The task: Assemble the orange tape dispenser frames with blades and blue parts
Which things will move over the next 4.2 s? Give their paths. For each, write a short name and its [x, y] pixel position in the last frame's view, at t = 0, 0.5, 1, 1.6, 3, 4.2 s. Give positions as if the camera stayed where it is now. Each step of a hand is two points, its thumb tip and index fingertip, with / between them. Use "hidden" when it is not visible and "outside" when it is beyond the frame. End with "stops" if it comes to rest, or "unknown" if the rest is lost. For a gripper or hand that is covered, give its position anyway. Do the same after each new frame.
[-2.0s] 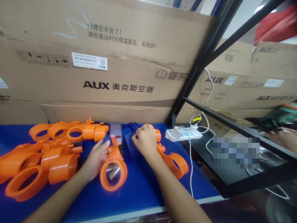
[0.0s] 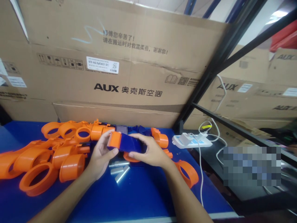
orange tape dispenser frame: [117, 144] [113, 142] [110, 142] [120, 149] [93, 156] [90, 161]
orange tape dispenser frame: [86, 132] [86, 132] [86, 132] [86, 132] [86, 132] [81, 126]
blue plastic cover: [130, 144] [127, 146] [125, 146] [128, 131] hidden hidden
left hand: [117, 147]/[112, 130] [118, 144]/[110, 135] [116, 143]/[110, 133] [127, 164]/[115, 131] [98, 156]/[95, 150] [79, 122]/[77, 124]
right hand: [129, 153]/[127, 135] [126, 155]/[125, 137] [126, 155]/[127, 134] [135, 137]/[137, 152] [101, 175]/[104, 168] [109, 164]/[105, 161]

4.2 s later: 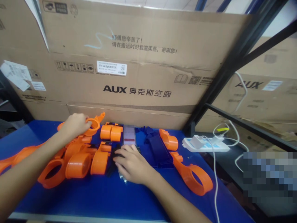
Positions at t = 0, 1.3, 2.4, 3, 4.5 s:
orange tape dispenser frame: [92, 126] [124, 152] [123, 158] stops
left hand: [90, 122]/[88, 123] [126, 134]/[126, 142] [122, 136]/[127, 148] stops
right hand: [117, 163]/[114, 160] [139, 139]/[137, 143] [135, 167]/[133, 165] [135, 167]/[134, 166] [137, 163]/[136, 163]

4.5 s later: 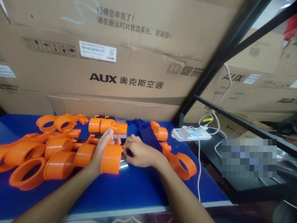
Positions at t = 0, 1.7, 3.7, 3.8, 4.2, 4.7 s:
orange tape dispenser frame: [112, 153] [114, 153] [112, 153] [114, 153] [118, 156] [121, 158]
metal blade: [123, 147] [130, 127] [119, 124] [119, 124] [120, 127] hidden
black plastic roller: hidden hidden [127, 148] [130, 145] [129, 130] [126, 132]
left hand: [114, 129]/[118, 141] [116, 130]/[120, 142] [113, 128]/[117, 142] [114, 129]/[116, 142] [119, 132]/[119, 139] [123, 135]/[123, 141]
right hand: [127, 155]/[127, 155] [135, 128]/[131, 125] [126, 152]/[126, 148] [128, 147]/[128, 144] [130, 134]/[129, 131] [129, 134]/[125, 130]

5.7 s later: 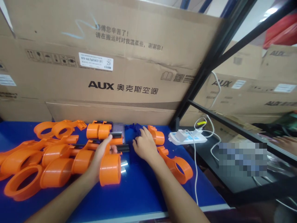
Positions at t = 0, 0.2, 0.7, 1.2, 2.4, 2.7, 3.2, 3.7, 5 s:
black plastic roller: [116, 135] [117, 136] [116, 135] [116, 135] [116, 136] [115, 133] [116, 134] [111, 132] [112, 136]
small blue plastic clip: hidden hidden hidden hidden hidden [128, 130] [125, 133] [124, 138] [120, 140]
left hand: [112, 136]/[113, 150] [113, 137]/[114, 149] [113, 136]/[114, 150] [113, 136]/[115, 150] [114, 136]/[114, 149] [111, 135]/[118, 145] [111, 135]/[120, 145] [108, 133]/[117, 133] [118, 138]/[114, 135]
right hand: [134, 140]/[136, 140] [132, 143]/[132, 139] [130, 141]/[130, 137] [129, 139]/[128, 135] [131, 137]/[128, 138] [130, 131]/[127, 130] [125, 136]/[123, 130] [125, 136]/[126, 134] [124, 140]/[124, 143]

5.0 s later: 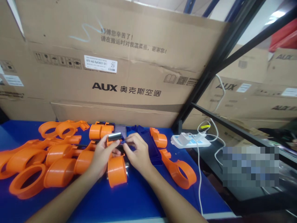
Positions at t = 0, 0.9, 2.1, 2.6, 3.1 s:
orange tape dispenser frame: [116, 165] [116, 165] [121, 171] [120, 176] [120, 175]
left hand: [121, 140]/[116, 136] [121, 140]/[117, 135] [130, 151]/[130, 140] [128, 146]/[131, 141] [127, 145]/[130, 141]
right hand: [126, 142]/[127, 145] [126, 144]/[122, 141] [129, 140]/[127, 135] [126, 143]/[128, 140] [124, 141]/[128, 140]

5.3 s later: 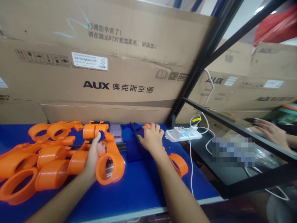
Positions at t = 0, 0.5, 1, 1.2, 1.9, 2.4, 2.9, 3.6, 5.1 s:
orange tape dispenser frame: hidden [111, 164] [116, 161] [115, 157] [122, 150] [123, 150] [122, 148] [113, 140] [106, 140]
blue plastic cover: [141, 135] [140, 136] [125, 137] [120, 138] [125, 136] [125, 136] [125, 135] [127, 139] [121, 142]
right hand: [139, 133]/[144, 128] [145, 125]/[144, 126] [119, 136]/[119, 132] [116, 140]/[112, 131] [120, 139]/[116, 129] [120, 140]/[116, 130] [121, 141]/[117, 129] [121, 150]/[119, 128] [119, 147]/[116, 130]

